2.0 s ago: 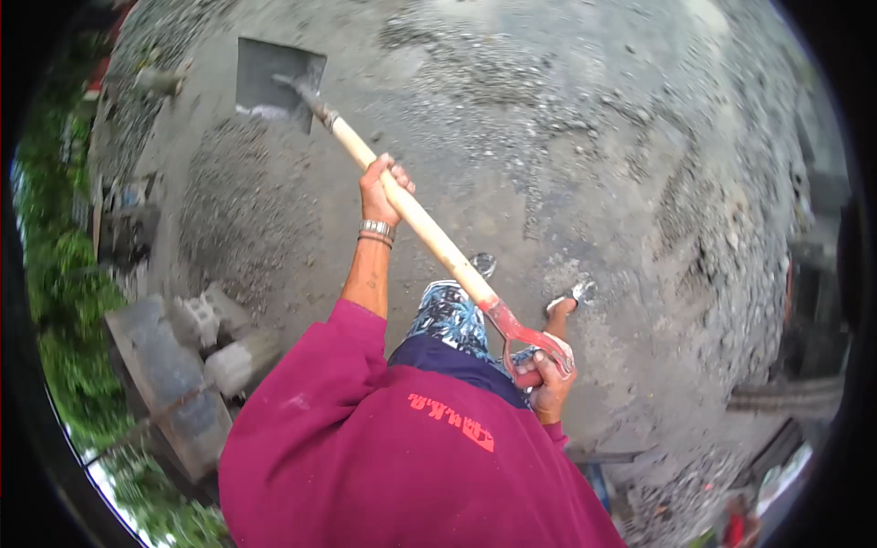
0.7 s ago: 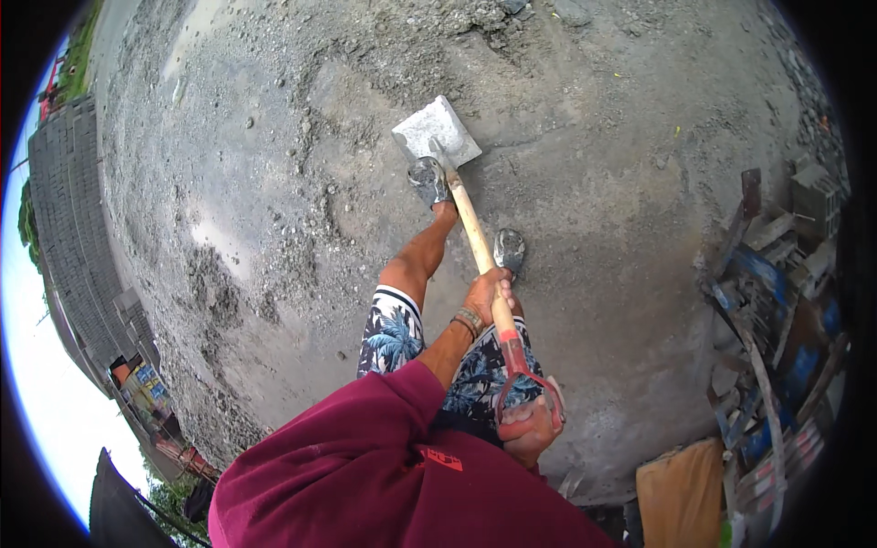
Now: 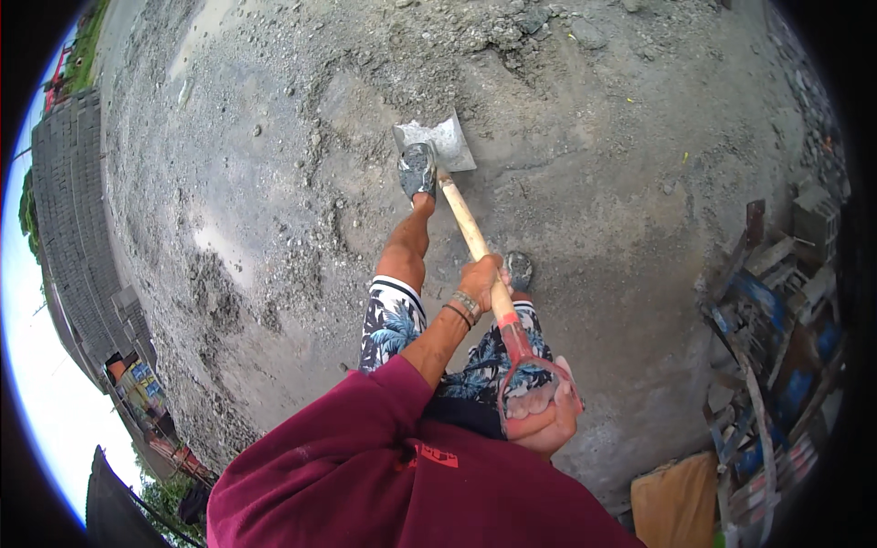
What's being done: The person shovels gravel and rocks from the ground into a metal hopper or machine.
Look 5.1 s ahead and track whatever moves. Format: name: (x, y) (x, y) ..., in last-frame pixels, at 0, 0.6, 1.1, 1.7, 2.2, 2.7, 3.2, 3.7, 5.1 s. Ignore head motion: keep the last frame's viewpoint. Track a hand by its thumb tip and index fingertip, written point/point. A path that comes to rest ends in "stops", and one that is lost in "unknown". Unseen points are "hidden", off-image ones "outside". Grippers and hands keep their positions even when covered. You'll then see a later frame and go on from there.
wooden shovel with red grip: (473, 240) (487, 217) (488, 236) (491, 166) (482, 171) (470, 246) (421, 419) outside (337, 523)
left hand: (501, 259)/(499, 263) (506, 225)/(506, 231) (508, 256)/(507, 261) (509, 172)/(507, 179) (483, 155)/(483, 161) (475, 221)/(479, 226) (402, 380)/(405, 385) (325, 499)/(330, 497) (492, 542)/(475, 522)
right hand: (569, 388)/(562, 361) (573, 344)/(567, 320) (577, 383)/(569, 359) (582, 277)/(577, 273) (592, 302)/(588, 302) (644, 386)/(640, 385) (557, 455)/(563, 455) outside (333, 525)/(322, 515)

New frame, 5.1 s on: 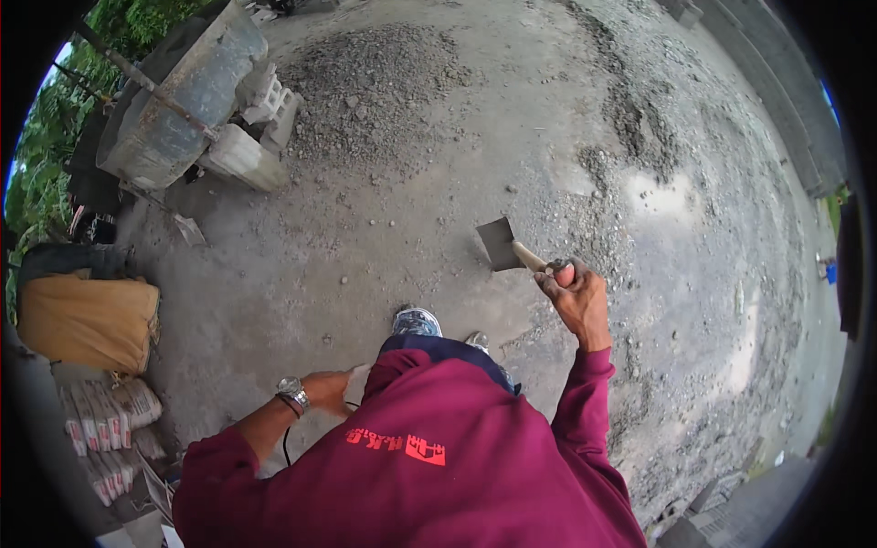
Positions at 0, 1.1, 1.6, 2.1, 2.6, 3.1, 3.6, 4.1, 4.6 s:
wooden shovel with red grip: (529, 258) (376, 203) (372, 121) (316, 56) (258, 59) (268, 82) (257, 64) (260, 42) (248, 61)
left hand: (358, 419)/(365, 368) (305, 363)/(298, 309) (302, 271)/(295, 235) (279, 218)/(280, 184) (291, 98)/(289, 100) (281, 176)/(280, 191) (284, 132)/(289, 142) (277, 135)/(271, 146) (279, 116)/(263, 105)
right hand: (544, 278)/(563, 275) (381, 153)/(397, 159) (383, 61)/(393, 70) (330, 18)/(344, 23) (271, 46)/(274, 38) (274, 83)/(285, 74) (266, 64)/(275, 57) (276, 34)/(279, 29) (254, 44)/(258, 40)

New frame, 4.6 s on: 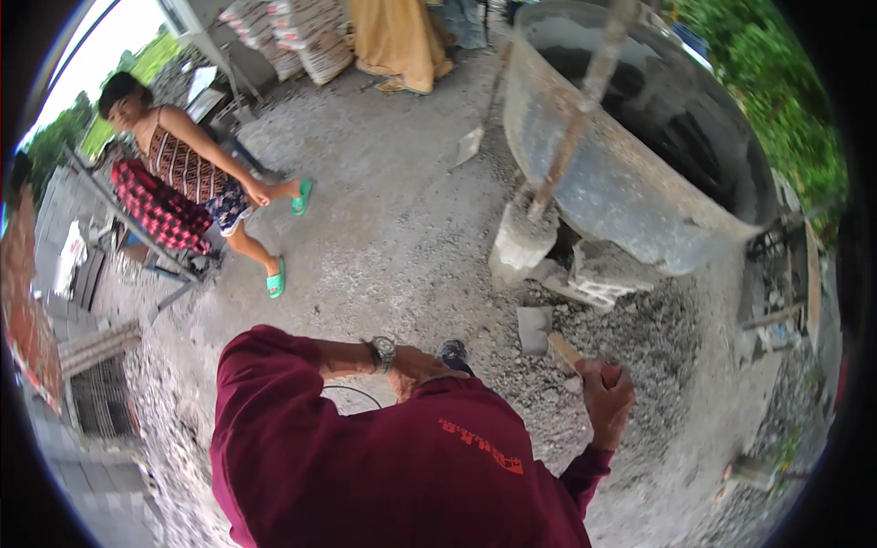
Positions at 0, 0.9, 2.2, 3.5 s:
wooden shovel with red grip: (563, 351) (558, 332) (471, 295) (372, 107)
left hand: (403, 412)/(465, 371) (357, 424)/(415, 384) (293, 403)/(303, 348) (292, 213)/(304, 184)
right hand: (593, 367)/(604, 369) (591, 321)/(602, 326) (431, 246)/(439, 253) (370, 44)/(370, 56)

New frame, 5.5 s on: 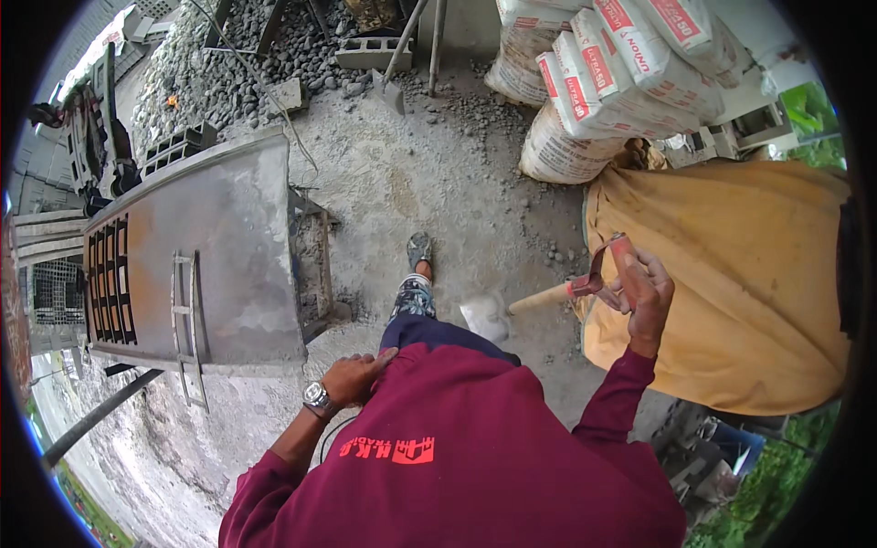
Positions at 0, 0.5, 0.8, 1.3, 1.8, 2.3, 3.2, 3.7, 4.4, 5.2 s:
wooden shovel with red grip: (545, 297) (553, 145) (562, 117) (556, 108) stops
gray cement-crusted metal shovel: (400, 52) (400, 52) (400, 52) (400, 52) (398, 63) (389, 170) (491, 238) (514, 250) (510, 311) (468, 344)
left hand: (377, 385)/(393, 348) (368, 284)/(382, 242) (387, 220)/(392, 182) (414, 154)/(403, 141) (446, 180)/(422, 173) (425, 255)/(403, 234) (429, 367)/(415, 373) (462, 360)/(445, 358) (411, 428)/(400, 423) (518, 369)/(519, 372)
right hand: (633, 256)/(628, 250) (617, 94)/(614, 99) (619, 45)/(629, 47) outside outside (408, 160)/(395, 149) (578, 246)/(579, 254) (611, 305)/(609, 303) (567, 397)/(568, 400) (588, 480)/(584, 467)

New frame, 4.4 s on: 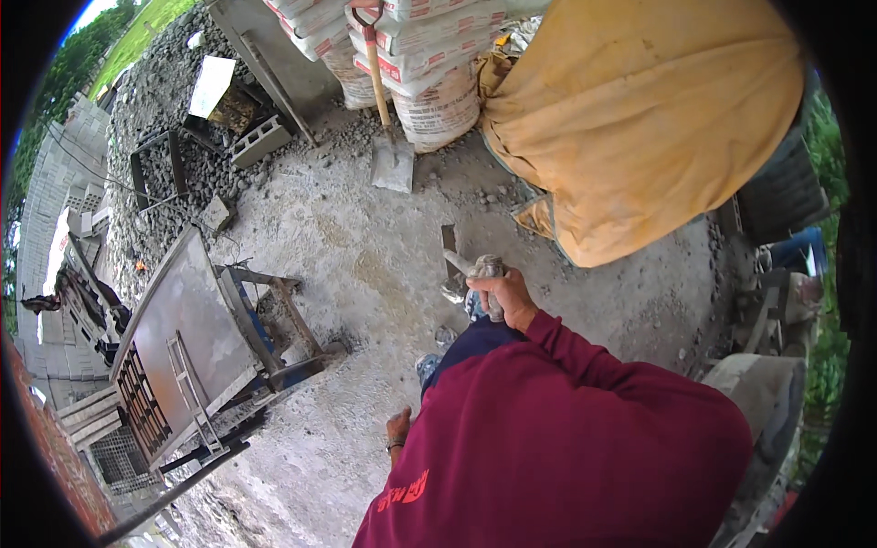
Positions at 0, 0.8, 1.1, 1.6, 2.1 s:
gray cement-crusted metal shovel: (463, 264) (453, 315) (426, 314) (455, 260) (464, 208)
left hand: (412, 408)/(407, 410) (464, 299)/(474, 303) (454, 300)/(461, 300) (486, 234)/(487, 245) (483, 171)/(479, 182)
right hand: (473, 281)/(478, 284) (523, 347)/(522, 338) (537, 312)/(532, 302) (590, 239)/(593, 221) (537, 173)/(537, 176)

